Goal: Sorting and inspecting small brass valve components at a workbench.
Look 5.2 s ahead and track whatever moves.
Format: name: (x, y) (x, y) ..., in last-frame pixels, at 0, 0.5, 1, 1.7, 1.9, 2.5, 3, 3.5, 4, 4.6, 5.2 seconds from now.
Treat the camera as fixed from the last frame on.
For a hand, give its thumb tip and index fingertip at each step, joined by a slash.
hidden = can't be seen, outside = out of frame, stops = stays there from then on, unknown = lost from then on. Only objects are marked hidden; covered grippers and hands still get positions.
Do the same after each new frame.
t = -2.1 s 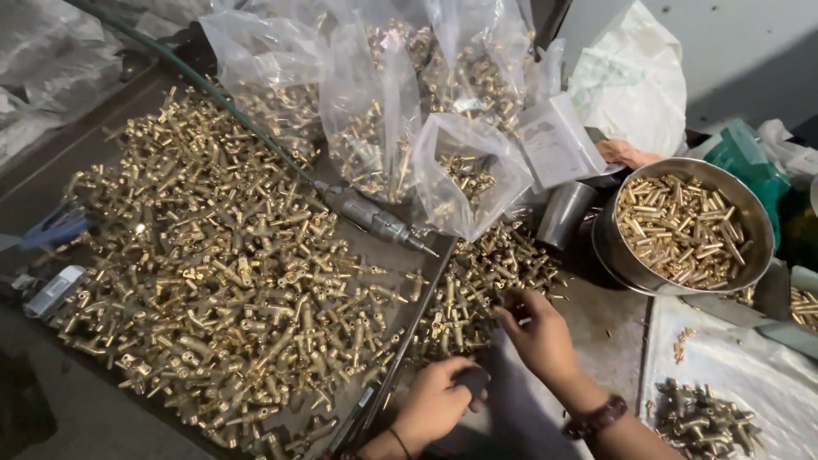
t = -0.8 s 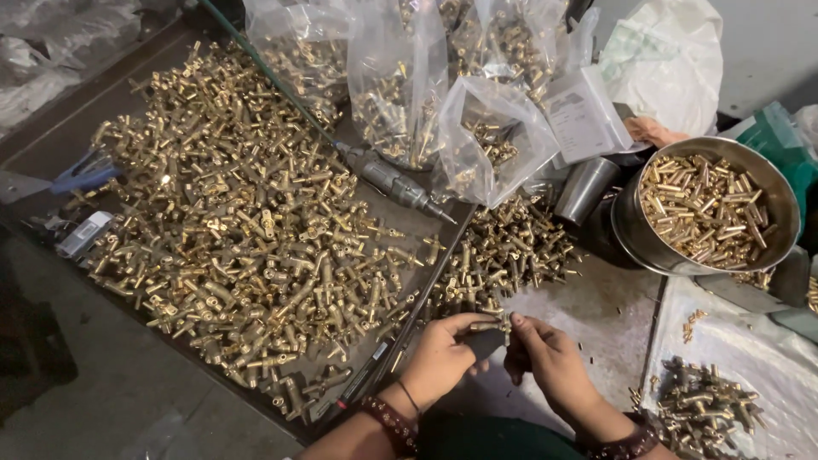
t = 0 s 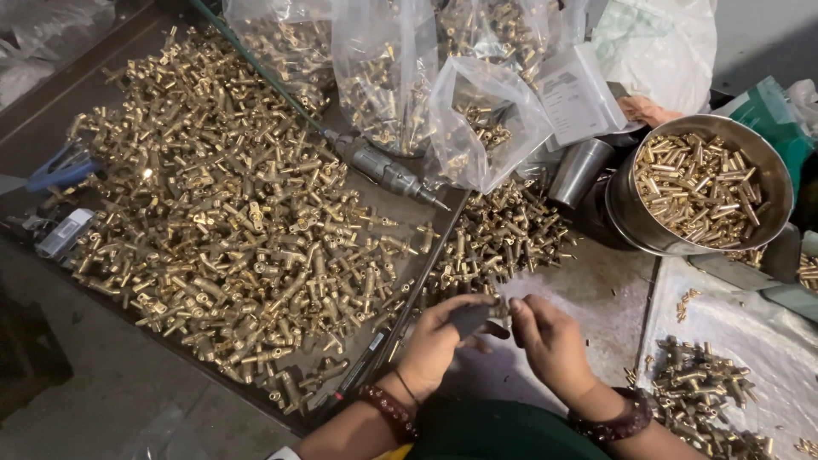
brass valve: (500, 310) (496, 313) (445, 314) hidden hidden hidden hidden hidden hidden hidden hidden
brass valve: hidden hidden hidden (491, 323) (485, 311) (487, 321) (494, 318) (449, 308) hidden hidden hidden
brass valve: hidden hidden hidden hidden hidden hidden hidden hidden (499, 297) (487, 324) (487, 333)
handful of brass valves: hidden hidden hidden hidden hidden hidden hidden (431, 327) (441, 358) (462, 371) (456, 370)
left hand: (474, 316)/(490, 302) (470, 320)/(487, 312) (432, 286)/(449, 299) (470, 350)/(480, 303) (480, 330)/(484, 315) (490, 335)/(502, 325) (475, 327)/(492, 308) (425, 294)/(443, 288) (433, 308)/(445, 331) (474, 340)/(481, 303) (467, 319)/(484, 336)
right hand: (518, 304)/(520, 328) (511, 307)/(515, 328) (506, 298)/(509, 298) (499, 331)/(497, 322) (501, 320)/(502, 291) (513, 314)/(510, 337) (507, 325)/(509, 328) (510, 299)/(504, 312) (494, 304)/(499, 287) (502, 322)/(494, 346) (499, 336)/(503, 331)

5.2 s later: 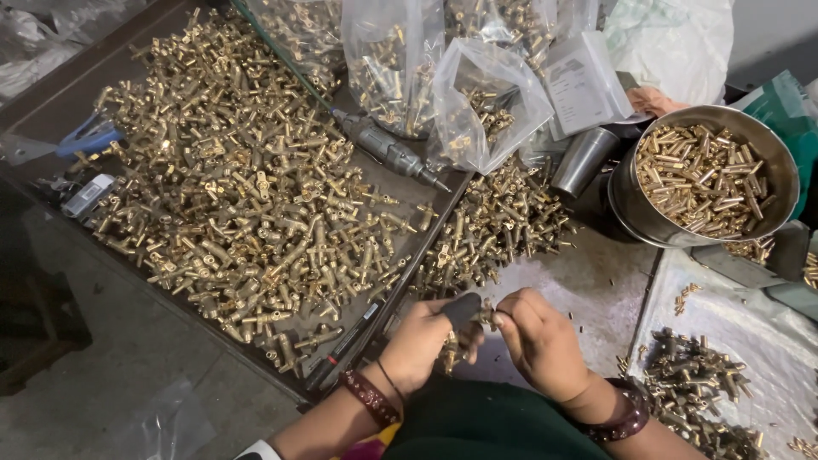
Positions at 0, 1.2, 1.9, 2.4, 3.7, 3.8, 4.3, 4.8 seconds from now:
brass valve: hidden (492, 284) (486, 307) (486, 312) hidden hidden hidden hidden
brass valve: hidden hidden hidden hidden hidden (501, 264) (499, 320) (484, 289)
handful of brass valves: (454, 349) (442, 342) (462, 346) (460, 339) (453, 342) (455, 336) (474, 348) (464, 318)
left hand: (467, 301)/(484, 318) (440, 309)/(457, 300) (468, 319)/(477, 305) (464, 305)/(477, 302) (459, 308)/(469, 287) (457, 295)/(476, 288) (484, 316)/(499, 310) (457, 287)/(474, 282)
right hand: (497, 317)/(501, 312) (485, 279)/(493, 275) (503, 303)/(500, 326) (498, 318)/(507, 315) (497, 236)/(503, 226) (491, 263)/(504, 254) (516, 315)/(521, 332) (536, 305)/(527, 324)

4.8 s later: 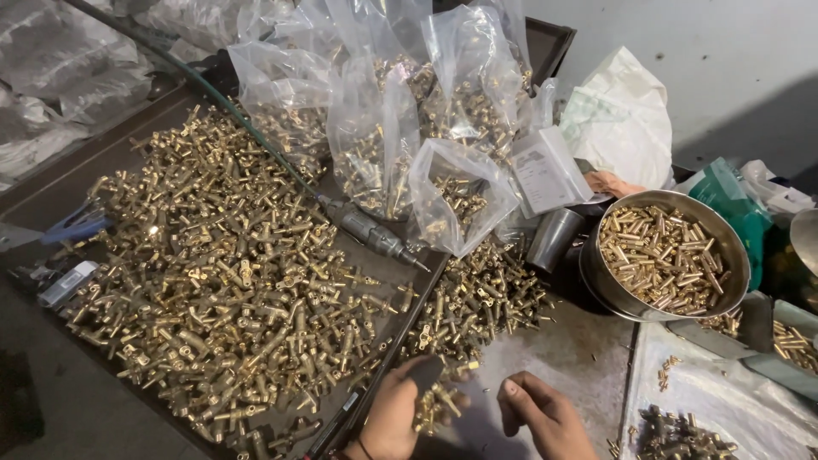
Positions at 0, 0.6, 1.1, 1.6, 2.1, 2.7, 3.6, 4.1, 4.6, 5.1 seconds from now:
handful of brass valves: (440, 402) (455, 425) (462, 429) (464, 435) (448, 419) (450, 421) (467, 159) hidden hidden hidden
brass valve: hidden hidden hidden hidden hidden hidden hidden hidden (488, 349) (450, 408)
left hand: (431, 369)/(448, 362) (444, 386)/(465, 387) (455, 390)/(468, 383) (460, 406)/(479, 425) (418, 352)/(467, 373) (431, 358)/(470, 376) (447, 155)/(464, 156) (427, 276)/(446, 250) (402, 391)/(422, 379) (430, 404)/(449, 397)
right hand: (511, 384)/(503, 405) (477, 431)/(485, 366) (465, 431)/(462, 399) (490, 399)/(476, 394) (560, 353)/(503, 358) (569, 369)/(504, 353) (524, 399)/(512, 403) (518, 393)/(509, 398) (474, 357)/(487, 355) (466, 418)/(471, 413)

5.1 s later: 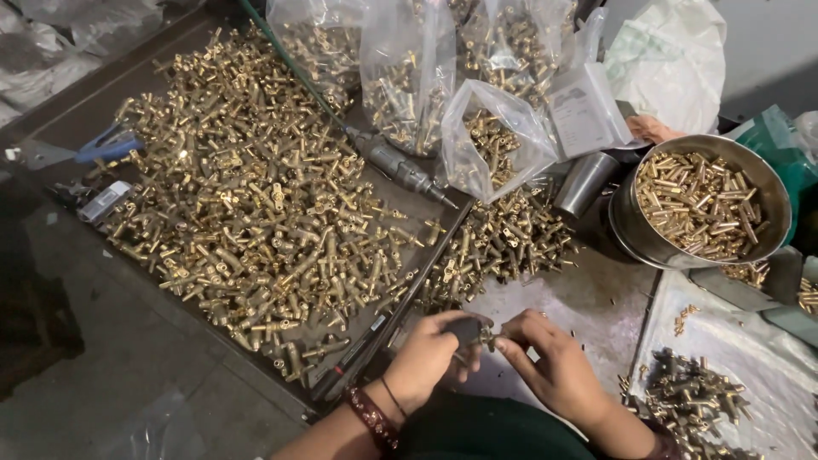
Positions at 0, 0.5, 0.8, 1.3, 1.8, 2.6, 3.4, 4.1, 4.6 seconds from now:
brass valve: (484, 337) (491, 341) (490, 343) (423, 338) hidden hidden hidden hidden hidden
brass valve: hidden hidden hidden hidden (471, 326) (480, 330) (483, 332) (441, 373) hidden
left hand: (464, 334)/(482, 329) (466, 353)/(490, 332) (466, 354)/(483, 321) (409, 300)/(425, 323) (451, 334)/(465, 324) (467, 349)/(478, 322) (465, 340)/(477, 326) (439, 337)/(451, 328) (480, 340)/(483, 320)
right hand: (502, 346)/(506, 342) (505, 334)/(501, 364) (504, 329)/(508, 362) (484, 308)/(481, 286) (470, 342)/(474, 309) (511, 318)/(503, 340) (502, 319)/(497, 348) (470, 319)/(471, 305) (520, 315)/(511, 329)

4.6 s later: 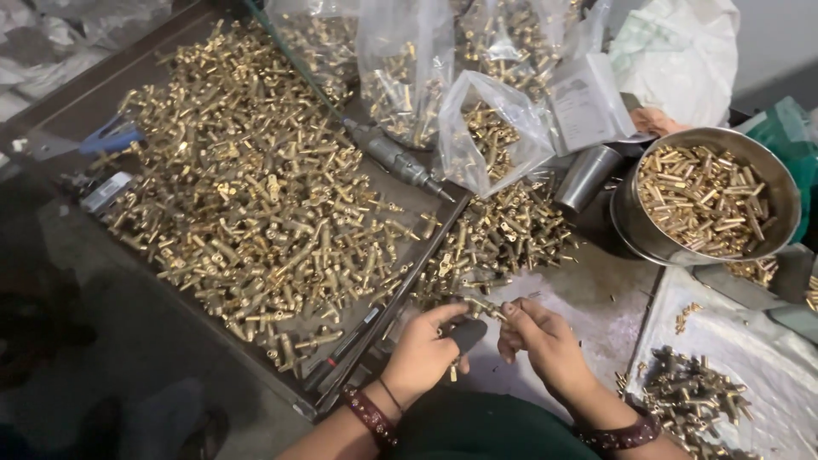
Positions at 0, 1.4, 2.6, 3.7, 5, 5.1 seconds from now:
brass valve: hidden hidden (485, 304) (500, 320) (483, 305) (478, 306)
handful of brass valves: (452, 365) (468, 343) (458, 347) (466, 348) (456, 330) (458, 328)
left hand: (470, 332)/(475, 312) (481, 315)/(495, 302) (474, 322)/(483, 295) (476, 307)/(491, 318) (443, 283)/(478, 293) (432, 276)/(477, 292)
right hand: (512, 308)/(503, 322) (518, 316)/(516, 333) (514, 300)/(506, 313) (509, 332)/(515, 316) (517, 308)/(504, 327) (506, 313)/(499, 328)

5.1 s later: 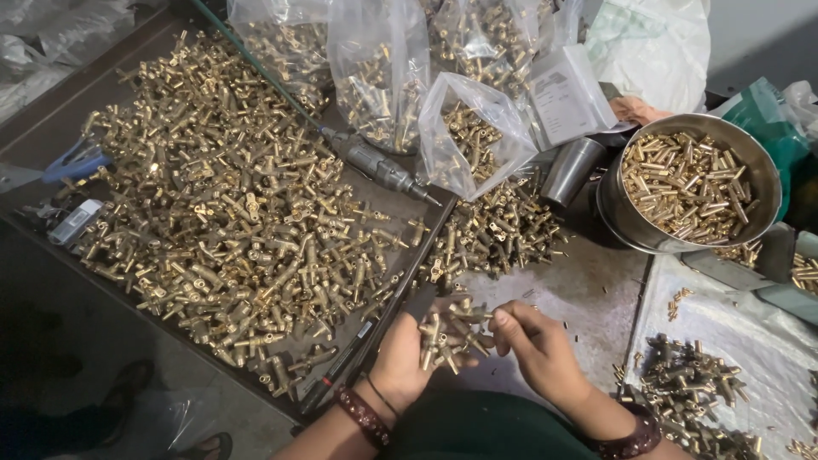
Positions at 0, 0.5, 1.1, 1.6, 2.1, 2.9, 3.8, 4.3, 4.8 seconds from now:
brass valve: hidden hidden (458, 291) (463, 313) (477, 322) (488, 330) hidden hidden hidden
handful of brass valves: (451, 339) (416, 320) (419, 339) (450, 360) (455, 365) (462, 359) (472, 350) (467, 347) (493, 161)
left hand: (421, 288)/(468, 300) (393, 291)/(417, 290) (408, 303)/(425, 309) (457, 324)/(461, 304) (470, 334)/(476, 308) (466, 327)/(480, 312) (457, 307)/(479, 321) (438, 292)/(485, 305) (475, 161)/(481, 156)
right hand: (499, 319)/(494, 334) (464, 316)/(469, 302) (461, 297)/(459, 286) (482, 329)/(471, 302) (506, 318)/(501, 344) (501, 339)/(510, 329) (482, 348)/(474, 315) (523, 332)/(493, 290) (573, 309)/(541, 308)

